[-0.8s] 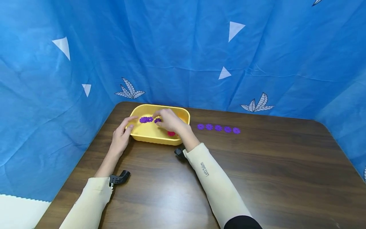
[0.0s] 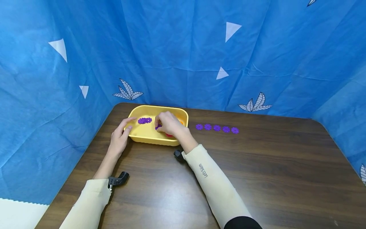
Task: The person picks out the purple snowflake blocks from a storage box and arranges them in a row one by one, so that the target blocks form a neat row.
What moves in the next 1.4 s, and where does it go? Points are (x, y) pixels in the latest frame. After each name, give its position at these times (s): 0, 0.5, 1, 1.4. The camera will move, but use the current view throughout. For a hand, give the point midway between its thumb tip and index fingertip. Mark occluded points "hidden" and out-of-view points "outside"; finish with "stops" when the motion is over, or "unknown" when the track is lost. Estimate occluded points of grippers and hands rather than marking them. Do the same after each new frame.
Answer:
purple snowflake block: (158, 127) (159, 127) (172, 117) (193, 114)
right hand: (155, 129) (155, 126) (169, 116) (191, 111)

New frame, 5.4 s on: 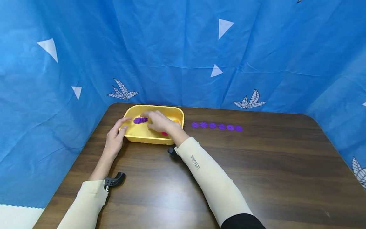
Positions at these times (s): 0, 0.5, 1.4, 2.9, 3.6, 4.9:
purple snowflake block: (144, 120) (152, 125) (153, 121) (214, 114) (246, 123) (249, 128)
right hand: (142, 121) (149, 127) (150, 121) (213, 111) (246, 120) (249, 125)

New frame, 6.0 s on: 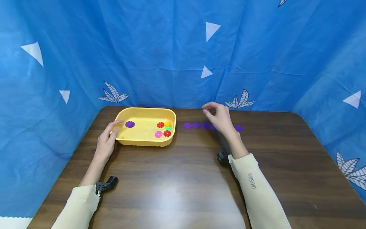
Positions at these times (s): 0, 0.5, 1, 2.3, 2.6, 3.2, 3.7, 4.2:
purple snowflake block: (130, 124) (130, 124) (130, 124) (134, 125) (134, 125) (143, 121) (152, 117) (170, 112)
right hand: (203, 109) (175, 111) (154, 113) (129, 128) (130, 126) (139, 123) (149, 117) (167, 113)

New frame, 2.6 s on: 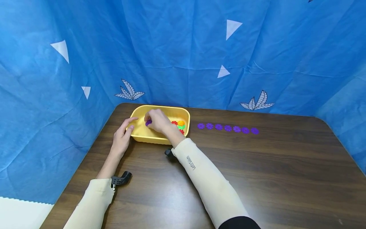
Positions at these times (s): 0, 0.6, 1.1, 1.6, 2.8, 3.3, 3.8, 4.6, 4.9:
purple snowflake block: (149, 122) (157, 119) (167, 116) (185, 111) (241, 117) (262, 121) (266, 130) stops
right hand: (145, 124) (153, 121) (164, 116) (182, 112) (240, 117) (262, 121) (266, 130) (262, 126) (248, 122)

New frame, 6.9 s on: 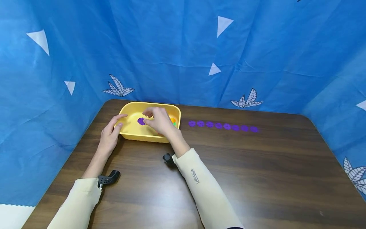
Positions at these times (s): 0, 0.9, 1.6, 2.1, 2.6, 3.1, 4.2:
purple snowflake block: (141, 121) (143, 124) (147, 122) (158, 117) (176, 114) (199, 115) (255, 123)
right hand: (143, 117) (141, 126) (143, 124) (155, 118) (173, 115) (198, 115) (255, 123)

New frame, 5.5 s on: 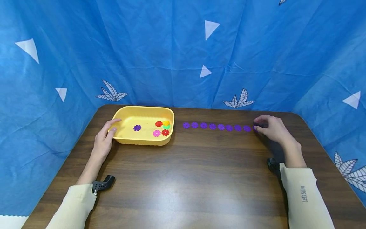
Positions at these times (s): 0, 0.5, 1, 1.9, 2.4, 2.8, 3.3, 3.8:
right hand: (256, 125) (245, 120) (219, 114) (173, 110) (151, 116) (138, 123) (134, 130) (135, 130)

